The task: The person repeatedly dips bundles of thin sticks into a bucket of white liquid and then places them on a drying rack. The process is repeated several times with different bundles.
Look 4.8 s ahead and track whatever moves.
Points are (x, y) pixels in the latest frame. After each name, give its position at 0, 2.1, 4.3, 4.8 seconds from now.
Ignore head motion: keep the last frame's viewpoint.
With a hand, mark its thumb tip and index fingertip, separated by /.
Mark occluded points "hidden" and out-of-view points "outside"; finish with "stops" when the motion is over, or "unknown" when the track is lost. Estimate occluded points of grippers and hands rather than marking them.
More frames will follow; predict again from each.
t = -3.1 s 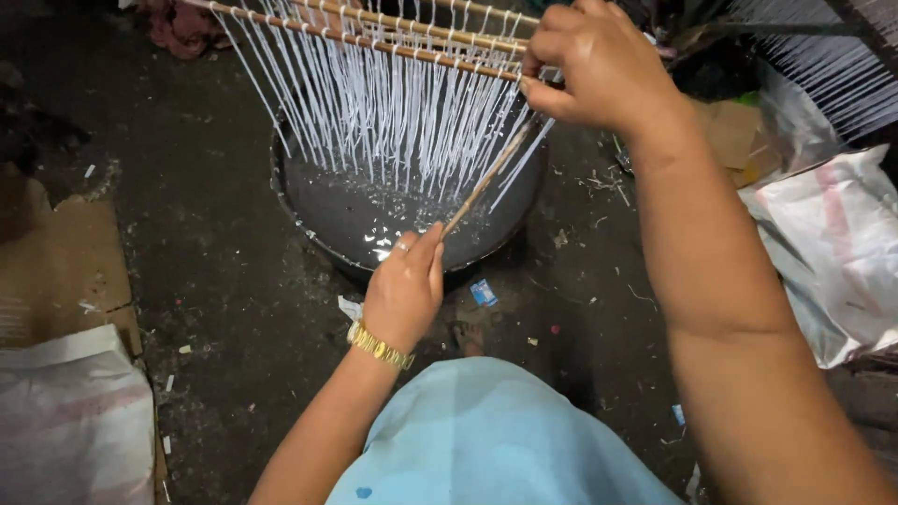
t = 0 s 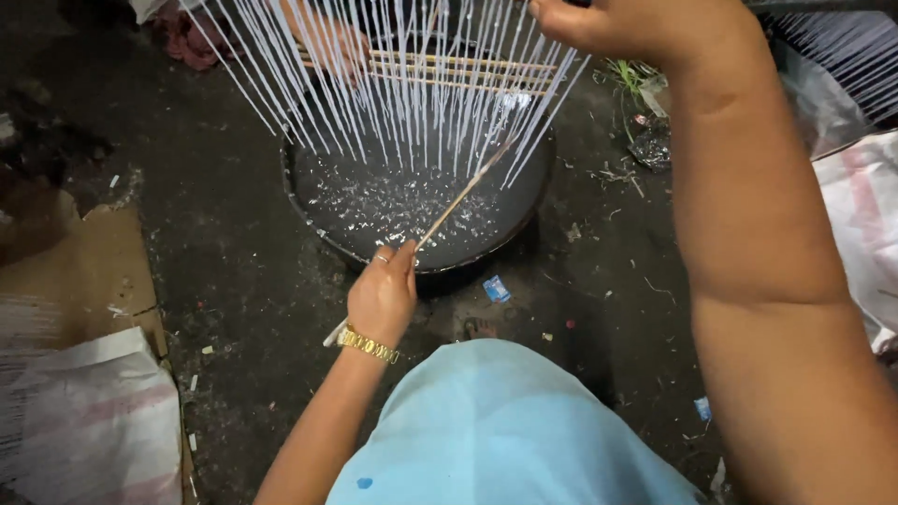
thin wooden stick: (432, 233) (370, 170) (451, 174) (444, 229)
left hand: (413, 261)/(413, 245) (335, 220)/(337, 195) (424, 232)/(423, 204) (427, 262)/(431, 248)

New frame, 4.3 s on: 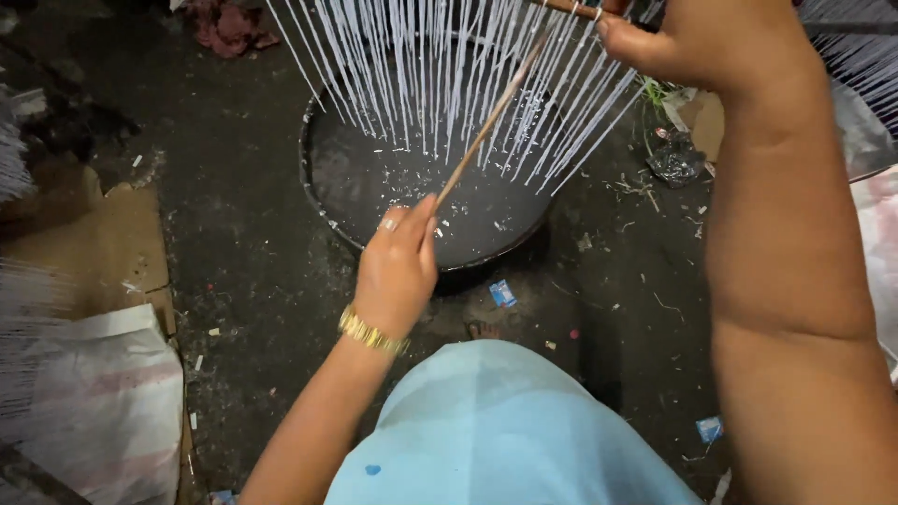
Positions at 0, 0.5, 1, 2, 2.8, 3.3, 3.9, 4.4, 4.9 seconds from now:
thin wooden stick: (460, 168) (451, 224) (400, 263) (418, 225) (429, 191) (414, 262) (416, 155) (426, 220) (377, 201)
bundle of rods with hanging white strings: hidden hidden (477, 43) (466, 45) (487, 59) (489, 49) (507, 44) (516, 50) (534, 35)
left hand: (430, 224)/(431, 196) (432, 256)/(437, 242) (379, 288)/(387, 273) (398, 261)/(404, 252) (414, 223)/(412, 198) (396, 291)/(406, 283) (389, 217)/(387, 189) (410, 249)/(412, 246) (350, 280)/(347, 253)

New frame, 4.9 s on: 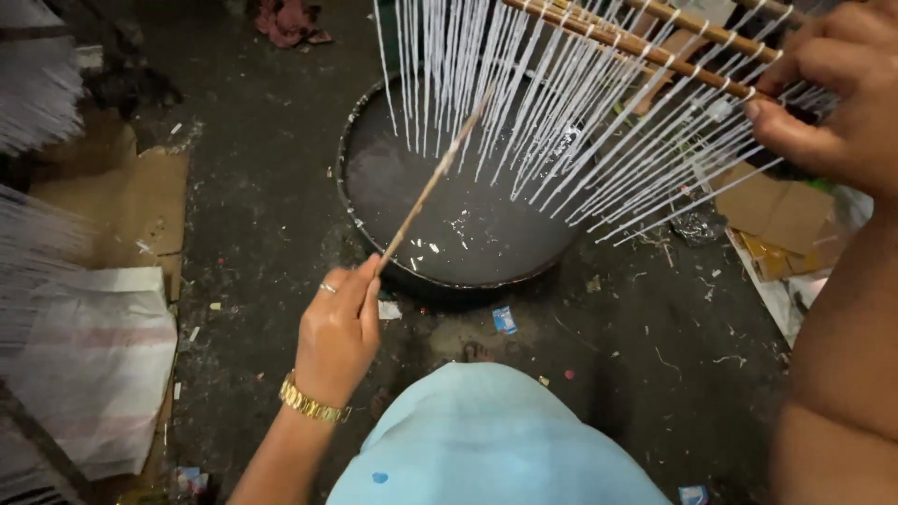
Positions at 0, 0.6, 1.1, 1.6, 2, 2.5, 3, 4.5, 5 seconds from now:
thin wooden stick: (413, 213) (427, 187) (409, 265) (450, 243) (441, 255) (419, 247) (435, 238) (424, 304) (294, 318)
bundle of rods with hanging white strings: (589, 84) (554, 96) (553, 93) (546, 89) (530, 79) (523, 85) (512, 88) (474, 86) (378, 100)
left hand: (372, 284)/(375, 258) (406, 222)/(407, 198) (391, 287)/(398, 291) (420, 290)/(422, 262) (421, 284)/(424, 278) (377, 314)/(381, 285) (413, 272)/(417, 247) (414, 344)/(409, 325) (276, 384)/(270, 357)
right hand: (755, 104)/(773, 89) (721, 130)/(738, 108) (726, 107)/(736, 84) (701, 89)/(723, 82) (689, 77)/(705, 65) (684, 79)/(703, 59) (685, 76)/(707, 60) (640, 5)/outside (554, 62)/(566, 37)

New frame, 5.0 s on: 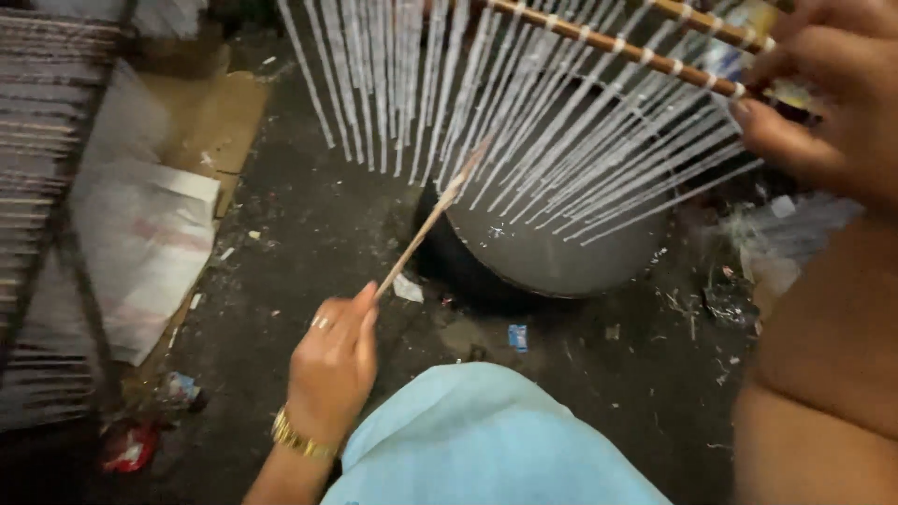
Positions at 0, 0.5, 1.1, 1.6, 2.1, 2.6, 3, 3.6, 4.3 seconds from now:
thin wooden stick: (404, 258) (319, 288) (158, 223) (31, 170) outside outside outside outside outside
bundle of rods with hanging white strings: (550, 87) (372, 54) outside outside outside outside outside outside outside
left hand: (369, 312)/(373, 285) (292, 319)/(298, 318) (152, 266)/(161, 253) (53, 205)/(66, 196) outside outside outside outside outside
right hand: (741, 100)/(760, 82) (610, 111)/(626, 78) (425, 22)/(431, 14) outside outside outside outside outside (93, 31)/(103, 32)

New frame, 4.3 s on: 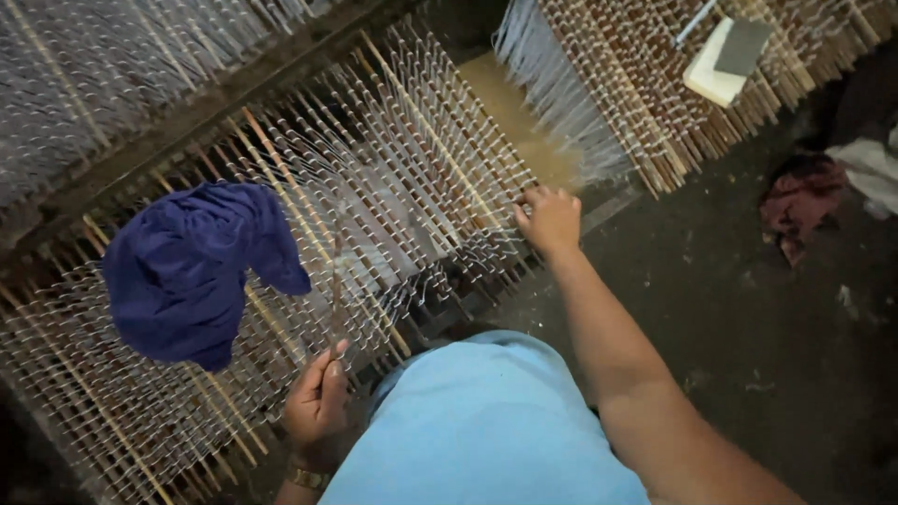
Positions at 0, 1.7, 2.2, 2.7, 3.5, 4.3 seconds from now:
bundle of rods with hanging white strings: (466, 133) hidden hidden hidden (477, 166) (477, 166)
right hand: (516, 208)/(522, 205) outside outside outside outside (638, 226)/(640, 222)

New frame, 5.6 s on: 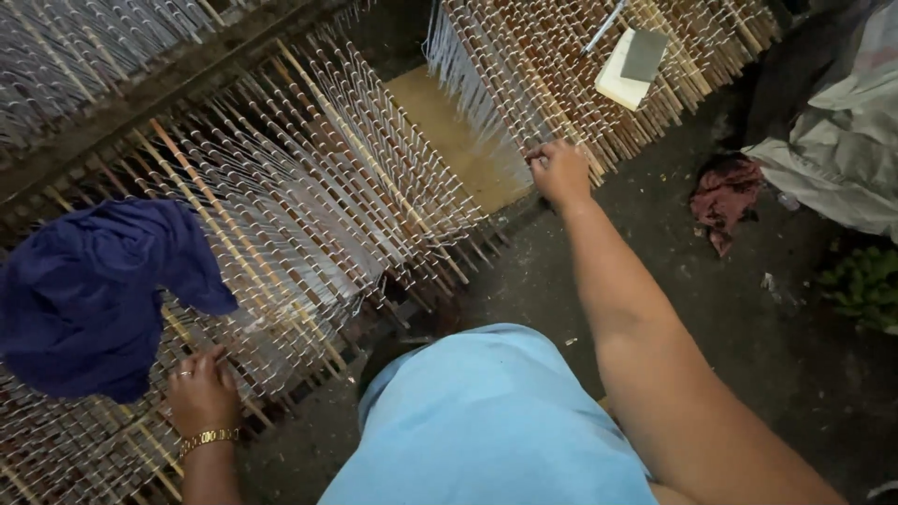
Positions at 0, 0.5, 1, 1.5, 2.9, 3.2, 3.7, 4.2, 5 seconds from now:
thin wooden stick: (241, 344) (215, 340) hidden hidden outside outside outside outside outside
bundle of rods with hanging white strings: (502, 84) (492, 78) (490, 70) (555, 168) outside outside outside outside outside
left hand: (220, 366)/(224, 350) (188, 380)/(188, 357) (45, 349)/(17, 345) (318, 279)/(339, 260) outside outside outside outside outside
right hand: (533, 159)/(530, 157) (509, 165)/(519, 161) (539, 156)/(547, 151) (683, 319)/(708, 313) outside outside outside outside outside

